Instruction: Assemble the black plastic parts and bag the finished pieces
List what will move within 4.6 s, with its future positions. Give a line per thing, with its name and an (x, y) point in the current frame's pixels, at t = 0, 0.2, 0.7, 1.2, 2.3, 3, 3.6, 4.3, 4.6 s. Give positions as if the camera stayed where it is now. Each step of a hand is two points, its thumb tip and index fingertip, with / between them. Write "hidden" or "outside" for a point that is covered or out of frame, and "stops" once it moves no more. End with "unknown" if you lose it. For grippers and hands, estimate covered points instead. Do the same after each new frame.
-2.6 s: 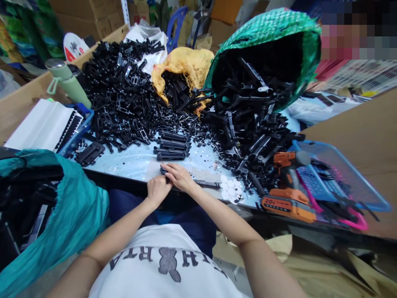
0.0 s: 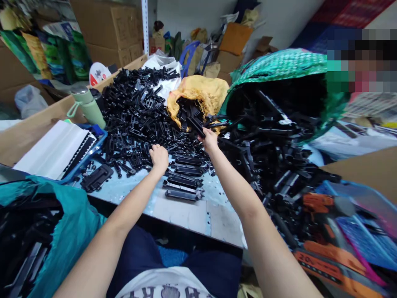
flat black plastic bar: (196, 127) (211, 165) (213, 210) (201, 211) (195, 207) (188, 209) (183, 215) (197, 210) (197, 210)
short black plastic link: (151, 149) (169, 155) (183, 205) (191, 203) hidden hidden hidden (183, 222) (183, 222)
long black plastic arm: hidden hidden hidden hidden (255, 150) (216, 219) (204, 226) (221, 227) (221, 227)
left hand: (163, 150)/(162, 150) (168, 164)/(165, 162) (183, 212)/(184, 203) (191, 210)/(194, 200) (193, 213)/(201, 207) (197, 217)/(200, 209) (203, 236)/(197, 216) (222, 176)/(221, 176) (221, 183)/(220, 183)
right hand: (203, 129)/(201, 128) (222, 168)/(216, 165) (214, 222)/(215, 203) (205, 211)/(199, 197) (253, 158)/(260, 148) (218, 226)/(218, 220) (213, 237)/(216, 230) (245, 203)/(241, 200) (245, 203)/(240, 200)

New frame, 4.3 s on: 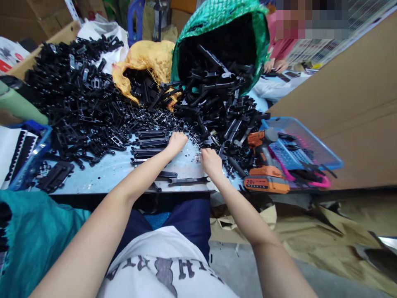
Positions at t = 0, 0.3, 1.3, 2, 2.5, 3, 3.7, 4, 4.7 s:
flat black plastic bar: (166, 175) (166, 175) (162, 173) (159, 173) (166, 178) (174, 175) (173, 179) (173, 182) (155, 181)
long black plastic arm: (188, 181) (188, 181) (179, 179) (179, 180) (204, 173) (204, 173) (202, 179) (199, 179) (191, 178)
left hand: (182, 140)/(182, 141) (181, 146)/(182, 146) (149, 170)/(146, 166) (144, 169)/(141, 168) unknown
right hand: (202, 156)/(200, 155) (203, 156)/(200, 156) (181, 174)/(179, 171) (178, 173)/(176, 174) (178, 176)/(176, 172) (180, 186)/(177, 173) (181, 185)/(174, 176) unknown

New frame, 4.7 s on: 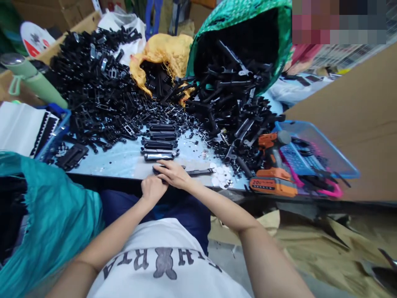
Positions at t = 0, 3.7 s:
left hand: (165, 179)/(159, 182) (181, 142)/(170, 133)

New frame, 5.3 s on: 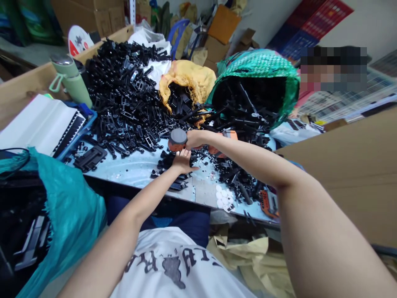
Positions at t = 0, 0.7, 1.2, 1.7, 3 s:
orange cordless drill: (202, 142) (194, 152) (186, 162) (207, 160) (222, 156)
left hand: (200, 170)/(190, 153) (194, 181)/(186, 164) (194, 181)/(187, 164) (189, 178)/(181, 163) (188, 168)/(184, 158)
right hand: (188, 152)/(189, 149) (182, 167)/(181, 162) (174, 179)/(171, 173) (198, 166)/(195, 160) (211, 165)/(212, 162)

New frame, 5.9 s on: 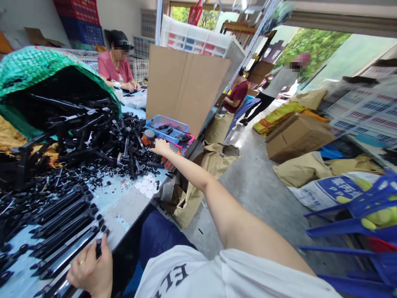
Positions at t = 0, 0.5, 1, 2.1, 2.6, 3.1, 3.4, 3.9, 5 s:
bunch of assembled black plastic pieces: (67, 234) (67, 234) (70, 238) (63, 279) outside hidden hidden hidden hidden
left hand: (103, 241)/(98, 242) (90, 258)/(82, 251) (55, 290)/(54, 291) outside unknown
right hand: (150, 150)/(156, 142) (102, 182)/(100, 174) (61, 209)/(60, 202) (51, 277)/(38, 264) unknown

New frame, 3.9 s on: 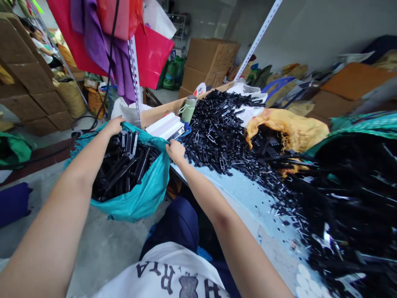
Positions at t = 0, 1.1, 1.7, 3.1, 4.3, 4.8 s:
teal woven sack: (126, 172) (167, 177) stops
short black plastic link: hidden (205, 146) (239, 202) (230, 194) (267, 217) (258, 208)
flat black plastic bar: hidden hidden hidden (279, 236) (274, 222) (261, 213)
left hand: (125, 126)/(127, 121) (205, 151)/(204, 150) (237, 206)/(235, 206) (234, 198)/(234, 191) (266, 220)/(272, 214) (255, 211)/(260, 203)
right hand: (168, 145)/(169, 146) (227, 207)/(222, 208) (262, 168)/(260, 165) (279, 240)/(283, 226) (272, 228)/(272, 212) (261, 218)/(261, 205)

